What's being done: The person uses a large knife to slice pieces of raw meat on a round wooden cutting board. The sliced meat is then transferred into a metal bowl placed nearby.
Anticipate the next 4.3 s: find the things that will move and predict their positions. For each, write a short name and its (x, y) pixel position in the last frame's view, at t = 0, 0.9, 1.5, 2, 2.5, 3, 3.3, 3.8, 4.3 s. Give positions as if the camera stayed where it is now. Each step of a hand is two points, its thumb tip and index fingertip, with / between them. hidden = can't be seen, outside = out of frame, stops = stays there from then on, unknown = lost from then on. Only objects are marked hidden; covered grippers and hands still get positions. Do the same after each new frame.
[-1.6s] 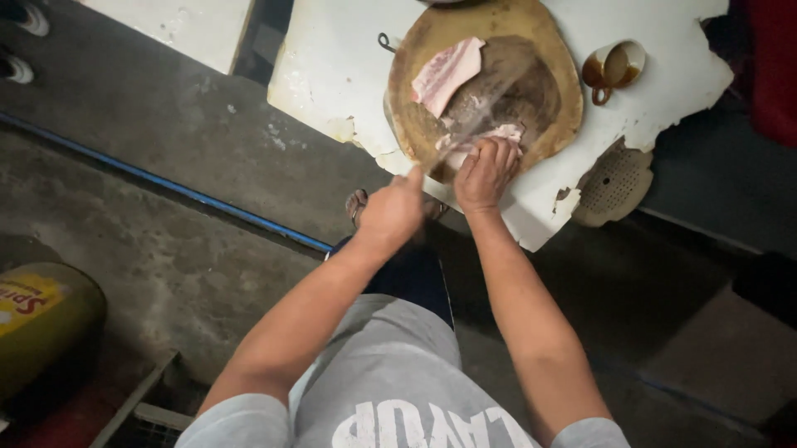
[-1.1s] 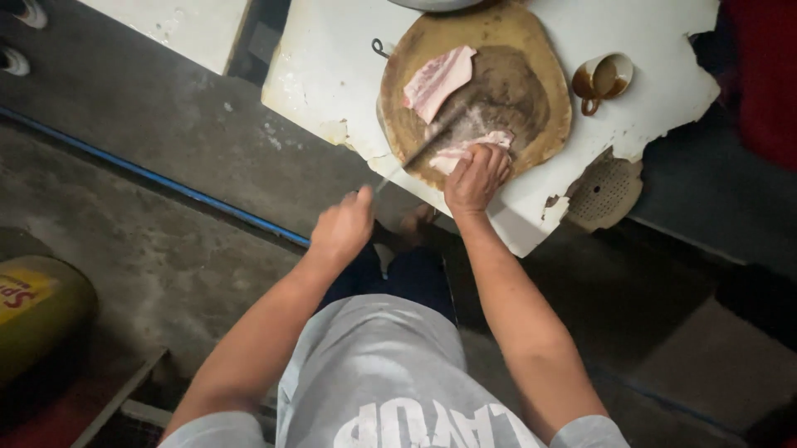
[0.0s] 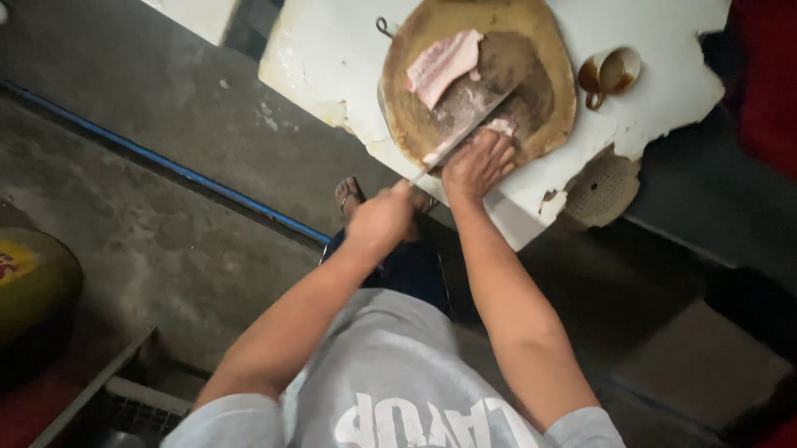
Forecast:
large kitchen knife: (456, 139) (421, 160) (470, 126) (436, 131) (420, 177) (447, 131) (430, 154) (453, 119) (489, 163)
left hand: (405, 206)/(403, 196) (361, 216)/(358, 205) (411, 176)/(408, 171) (396, 181)/(394, 165) (364, 238)/(360, 225) (408, 171)/(406, 166) (362, 206)/(365, 189) (383, 180)/(376, 169) (400, 212)/(401, 197)
right hand: (473, 141)/(479, 140) (487, 131)/(490, 131) (489, 149)/(488, 137) (494, 138)/(497, 142) (493, 135)/(500, 140) (491, 137)/(500, 143) (493, 138)/(502, 139) (500, 137)/(501, 142) (555, 152)/(544, 106)

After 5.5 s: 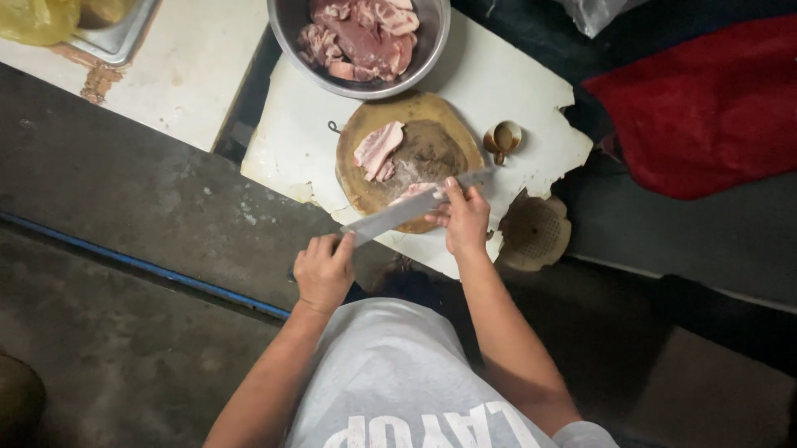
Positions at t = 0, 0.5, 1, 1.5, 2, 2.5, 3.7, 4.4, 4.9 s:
large kitchen knife: (408, 210) (418, 181) (393, 211) (404, 196) (379, 184) (425, 185) (383, 236) (427, 193) (401, 220)
left hand: (346, 243)/(352, 241) (381, 235)/(381, 226) (349, 271)/(349, 263) (367, 250)/(365, 245) (336, 234)/(340, 228) (384, 241)/(379, 232) (336, 291)/(337, 281) (391, 244)/(386, 237) (353, 273)/(355, 263)
right hand: (449, 180)/(451, 190) (421, 202)/(422, 199) (415, 194)/(419, 193) (416, 198)/(419, 193) (411, 195)/(414, 182) (418, 204)/(423, 198) (425, 200)/(425, 200) stops

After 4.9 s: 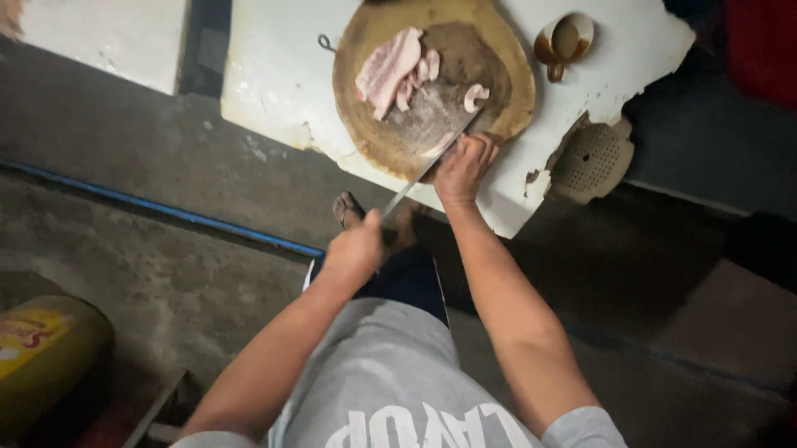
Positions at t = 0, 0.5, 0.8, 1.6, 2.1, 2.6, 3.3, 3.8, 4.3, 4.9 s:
large kitchen knife: (426, 168) (469, 129) (424, 178) (470, 132) (470, 133) (436, 134) (460, 147) (409, 122) (443, 133) (327, 91)
small piece of raw pork: (450, 146) (459, 147) (448, 150) (458, 148) (463, 144) (464, 146) (464, 148) (466, 150) (467, 147) (421, 126)
left hand: (370, 238)/(372, 223) (412, 206)/(411, 197) (371, 251)/(371, 237) (422, 208)/(414, 196) (417, 211)/(412, 197) (401, 212)/(385, 197) (419, 216)/(410, 209) (376, 194)/(365, 196) (395, 208)/(385, 205) (320, 199)/(306, 194)
right hand: (464, 146)/(461, 147) (470, 147)/(466, 146) (465, 148)/(462, 146) (466, 154)/(464, 149) (467, 154)/(465, 150) (473, 158)/(470, 141) (472, 151)/(468, 145) (475, 144)/(475, 138) (464, 157)/(474, 147) (397, 73)/(387, 41)

